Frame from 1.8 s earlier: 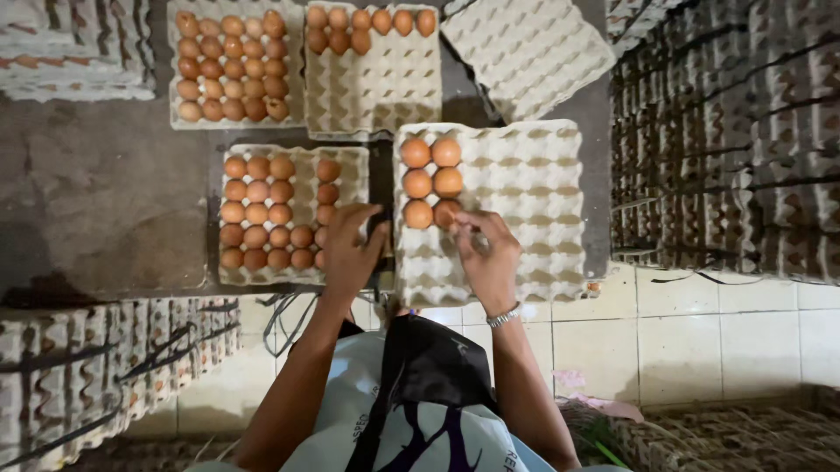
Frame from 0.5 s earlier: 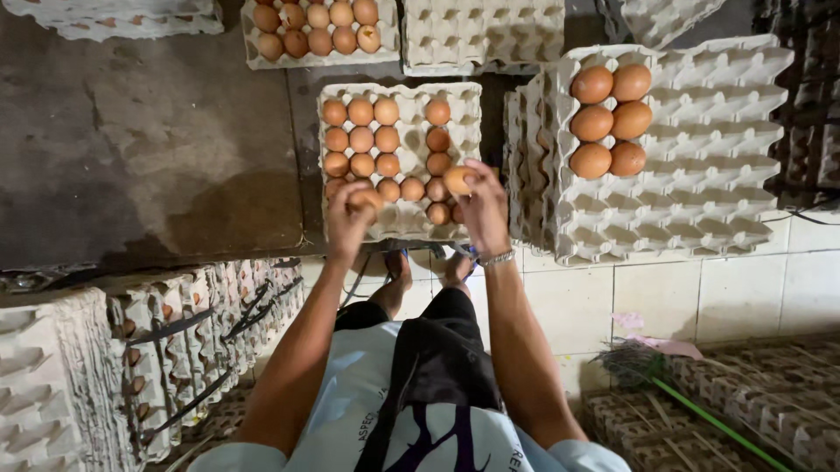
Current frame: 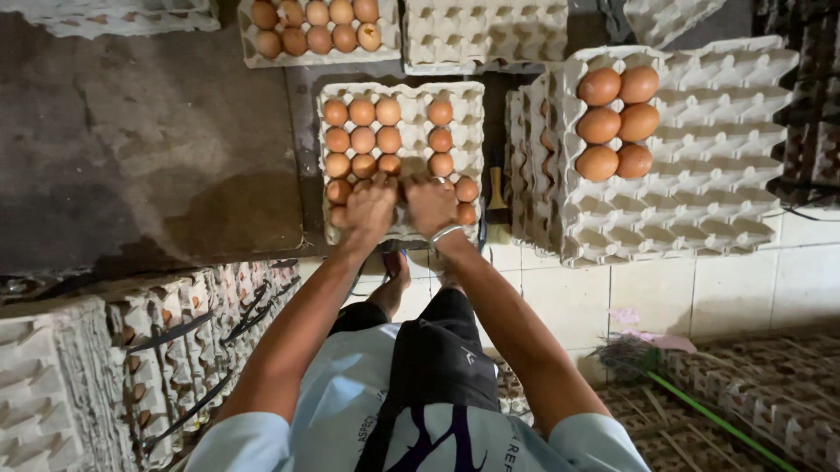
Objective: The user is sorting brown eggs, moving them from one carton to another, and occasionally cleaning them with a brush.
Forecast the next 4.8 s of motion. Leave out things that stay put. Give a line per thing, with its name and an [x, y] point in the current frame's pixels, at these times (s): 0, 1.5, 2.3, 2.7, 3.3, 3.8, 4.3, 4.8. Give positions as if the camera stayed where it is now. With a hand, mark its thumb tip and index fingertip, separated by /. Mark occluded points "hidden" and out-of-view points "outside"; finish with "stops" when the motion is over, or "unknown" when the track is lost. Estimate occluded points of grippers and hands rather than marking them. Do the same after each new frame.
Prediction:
brown egg: [337, 165] [308, 153] hidden hidden hidden hidden hidden hidden
brown egg: [388, 164] [331, 164] [597, 161] [604, 198] [597, 196] [591, 203] stops
brown egg: hidden hidden [603, 197] [601, 225] [591, 234] [642, 231] [691, 227] [691, 227]
brown egg: hidden [423, 199] [629, 198] stops
brown egg: hidden [459, 180] [681, 205] [629, 230] [621, 234] stops
brown egg: hidden [460, 207] hidden hidden [661, 230] [658, 232] stops
left hand: [391, 199]/[392, 198] [347, 169]/[312, 139] [606, 221]/[609, 184] [619, 247]/[613, 216] [592, 214]/[598, 208] [703, 245]/[725, 229] [420, 227]/[417, 212] [374, 178]/[371, 161]
right hand: [414, 202]/[407, 193] [423, 208]/[459, 178] [680, 221]/[690, 204] [647, 246]/[666, 230] [677, 234]/[678, 228] [791, 240]/[804, 242] [550, 259]/[540, 237] [432, 175]/[443, 158]

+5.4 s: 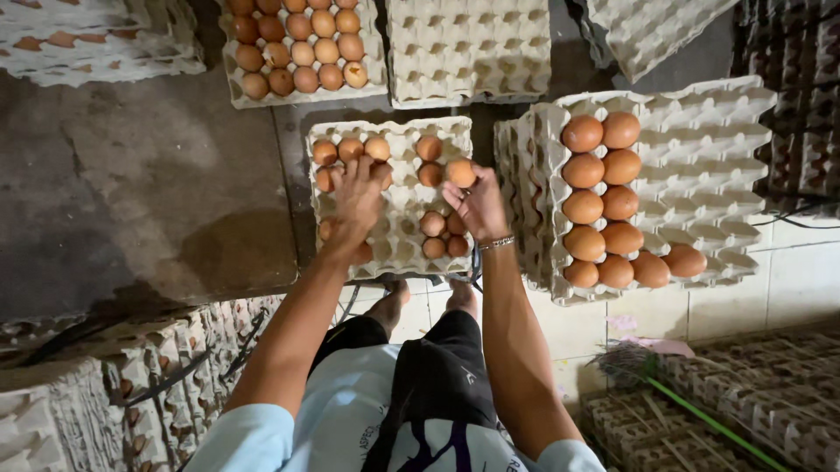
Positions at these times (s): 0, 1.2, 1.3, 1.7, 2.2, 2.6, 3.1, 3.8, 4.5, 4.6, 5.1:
brown egg: [350, 149] hidden hidden [315, 122] [343, 122] [332, 122] [487, 198] [678, 205] [731, 214] [730, 214] [725, 219]
brown egg: [377, 148] [381, 152] [382, 150] [374, 147] [364, 143] [355, 139] [531, 226] [597, 227] [657, 229] stops
brown egg: [379, 174] hidden hidden [320, 156] [369, 177] [417, 198] [497, 233] [634, 224] [757, 215] [774, 214] [749, 219]
brown egg: [428, 147] [428, 147] [428, 147] [428, 147] [430, 143] [474, 165] [752, 255] hidden hidden hidden hidden
brown egg: [429, 174] [428, 174] [430, 171] [472, 146] [498, 149] [530, 153] [825, 269] [719, 221] [720, 253] stops
brown egg: [459, 173] hidden hidden [470, 180] [491, 183] [518, 186] [793, 290] [772, 267] [753, 246] [751, 243] [746, 250]
left hand: [380, 196]/[390, 177] [375, 161]/[384, 149] [375, 160]/[383, 161] [306, 128]/[309, 107] [358, 166]/[369, 135] [361, 149]/[357, 131] [539, 230]/[505, 179] [711, 238]/[721, 210] [786, 191]/[795, 178] [789, 200]/[814, 181] [782, 240]/[812, 208]
right hand: [473, 170]/[461, 172] [429, 192]/[434, 168] [420, 188]/[434, 168] [483, 142]/[470, 147] [431, 139]/[438, 120] [475, 183]/[532, 144] [762, 267]/outside [708, 250]/[726, 212] [734, 263]/[769, 239] [740, 257]/[761, 241] [837, 275]/outside

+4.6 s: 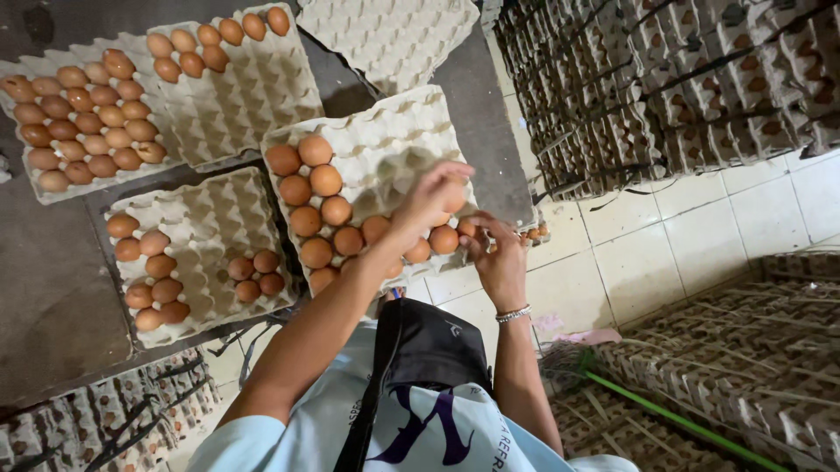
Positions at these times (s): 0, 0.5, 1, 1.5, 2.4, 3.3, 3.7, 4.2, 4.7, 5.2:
brown egg: [122, 224] [122, 224] [122, 224] [122, 224] [122, 224] [84, 241] [89, 302] [121, 280] [162, 253] [214, 218]
brown egg: [127, 249] [127, 249] [127, 249] [127, 249] [117, 256] [90, 271] [95, 333] [129, 310] [170, 282] [221, 247]
brown egg: [173, 312] [173, 312] [173, 312] [173, 312] [173, 312] [173, 312] [173, 312] [169, 306] [169, 306] [261, 227]
brown egg: [154, 243] [154, 243] [154, 243] [154, 243] [154, 243] [154, 243] [150, 250] [133, 245] [284, 291] [439, 218]
brown egg: [160, 265] [160, 265] [160, 265] [160, 265] [160, 265] [155, 257] [147, 226] [136, 215] [300, 255] [462, 190]
brown egg: [167, 290] [167, 290] [167, 290] [165, 296] [194, 271] [176, 278] [204, 283] [248, 290] [308, 300] hidden
left hand: [458, 186]/[473, 167] [433, 221]/[440, 190] [174, 324]/[155, 310] [154, 310]/[138, 290] [125, 258]/[110, 243] [62, 247]/[102, 248] [90, 308]/[92, 294] [177, 332]/[172, 319] [171, 311]/[165, 311] [260, 244]/[219, 200]
right hand: [456, 243]/[469, 225] [487, 240]/[493, 236] [189, 316]/[173, 309] [162, 323]/[156, 295] [180, 259]/[177, 256] [150, 247]/[148, 271] [127, 260]/[119, 247] [114, 235]/[132, 214] [248, 309]/[301, 270] [425, 244]/[444, 218]

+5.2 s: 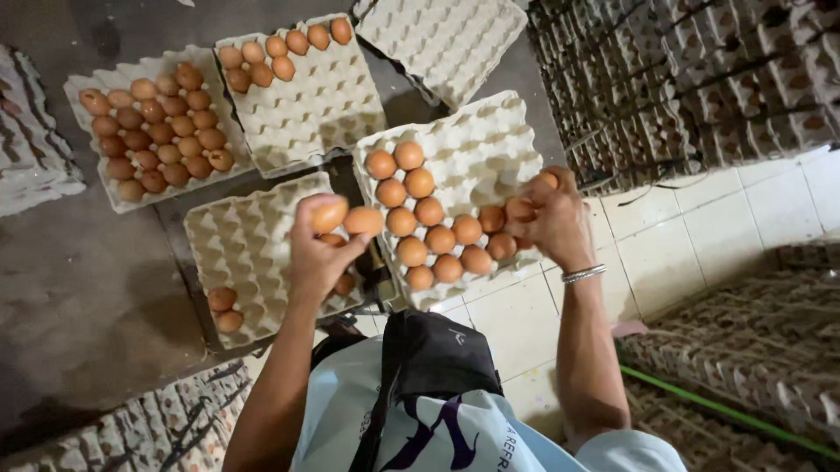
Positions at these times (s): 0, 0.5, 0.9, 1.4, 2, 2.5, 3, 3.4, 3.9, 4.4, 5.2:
brown egg: [327, 214] [403, 191] [456, 175] [443, 179] stops
brown egg: [331, 241] [365, 213] [391, 192] [421, 167] [426, 158] [431, 150] stops
brown egg: [364, 222] [457, 182] [456, 193] [454, 205] stops
brown egg: [520, 210] [501, 193] [479, 195] stops
brown egg: [543, 184] [523, 164] [507, 156] [507, 187] stops
brown egg: hidden hidden hidden [541, 170] [467, 168] stops
left hand: [369, 237]/[331, 197] [464, 226]/[479, 195] [464, 198]/[469, 174] [435, 132]/[434, 137] [465, 156]/[465, 137] [230, 321]/[207, 308] [239, 330]/[217, 324] [210, 336]/[213, 330] [322, 317]/[306, 297] [334, 307]/[315, 293] [333, 302]/[314, 292]
right hand: [510, 235]/[527, 210] [494, 215]/[504, 184] [503, 189]/[490, 171] [556, 140]/[551, 135] [479, 169]/[481, 155] [312, 304]/[297, 297] [350, 312]/[345, 298] [338, 288]/[356, 277] [332, 272]/[350, 259] [335, 296]/[356, 291] [337, 299]/[353, 290]

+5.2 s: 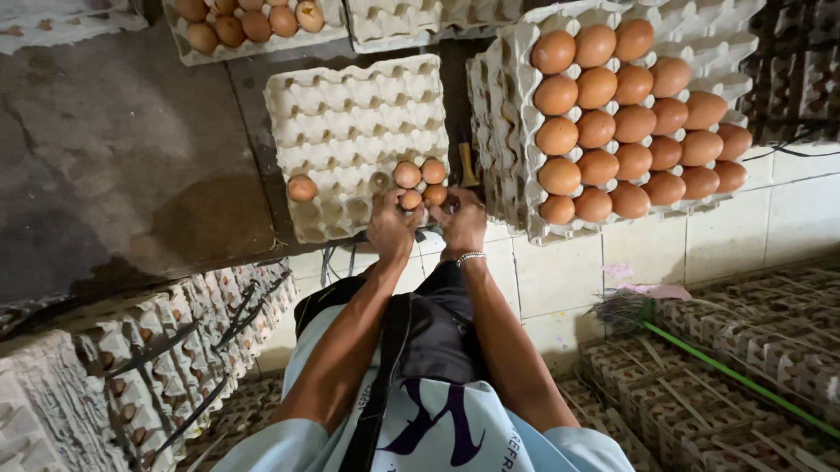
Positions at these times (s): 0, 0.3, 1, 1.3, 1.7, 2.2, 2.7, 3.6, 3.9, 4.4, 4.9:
cardboard egg tray: [358, 147] [358, 147] [358, 147] [358, 147] [358, 147] [358, 147] [358, 147] [362, 146] [342, 94] outside [814, 347]
brown egg: hidden hidden [373, 206] [381, 198] [393, 186] [688, 20] [668, 27] [668, 27] hidden hidden hidden
brown egg: [434, 194] [438, 193] [454, 184] [456, 201] [685, 191] [729, 58] [702, 64] [702, 64] hidden hidden hidden
brown egg: [409, 199] [411, 197] [388, 175] [381, 174] [404, 175] [450, 176] [450, 176] [375, 176] [380, 158] outside [772, 361]
brown egg: [302, 189] [302, 189] [302, 189] [302, 189] [302, 189] [302, 189] [302, 189] [295, 185] [265, 166] [676, 217] [722, 295]
brown egg: [407, 174] [407, 174] [407, 174] [407, 174] [407, 174] [407, 174] [407, 174] [401, 172] [417, 153] outside [783, 381]
brown egg: [433, 170] [433, 170] [433, 170] [433, 170] [433, 170] [433, 170] [433, 170] [428, 168] [458, 151] outside [810, 406]
left hand: [424, 209]/[404, 195] [424, 212]/[404, 196] [382, 186]/[377, 160] [391, 187]/[383, 167] [378, 176]/[386, 176] [693, 53]/[721, 6] [606, 54]/[619, 11] [275, 171]/[283, 176] [238, 152]/[237, 148] [629, 214]/[593, 138] [750, 287]/[724, 272]
right hand: [430, 208]/[446, 200] [429, 209]/[448, 199] [461, 194]/[473, 178] [460, 212]/[475, 194] [670, 214]/[709, 195] [703, 89]/[740, 61] [709, 118]/[722, 98] [437, 167]/[446, 170] [484, 169]/[484, 151] outside [820, 432]/[792, 402]

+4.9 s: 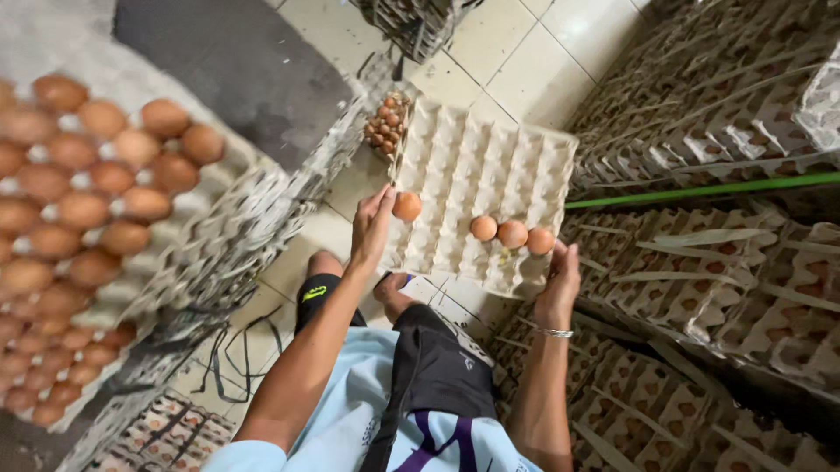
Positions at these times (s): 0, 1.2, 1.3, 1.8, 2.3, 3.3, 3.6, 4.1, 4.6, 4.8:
cardboard egg tray: [478, 198] [466, 159] [461, 158] stops
brown egg: [483, 228] [462, 172] [457, 172] [456, 172] [456, 172] [456, 172] [456, 172] [462, 173] [464, 161] [461, 152]
brown egg: [406, 206] [436, 156] [429, 157] [428, 156] [437, 154] [390, 134] [407, 139] [425, 169] stops
brown egg: [512, 233] [472, 177] stops
brown egg: [539, 240] [481, 182] [477, 181] stops
left hand: [394, 191]/[391, 186] [442, 168]/[432, 150] [437, 170]/[427, 150] [425, 165]/[419, 154] [419, 170]/[420, 158] [419, 155]/[413, 152] [408, 147]/[410, 147] [427, 160]/[432, 166] stops
right hand: [577, 250]/[551, 237] [497, 189]/[490, 187] [493, 189]/[488, 187] [423, 168]/[430, 155] [433, 163]/[437, 149] [389, 143]/[388, 126] [403, 151]/[406, 135] [457, 188]/[464, 171] [464, 168]/[466, 161] [465, 152]/[463, 152]

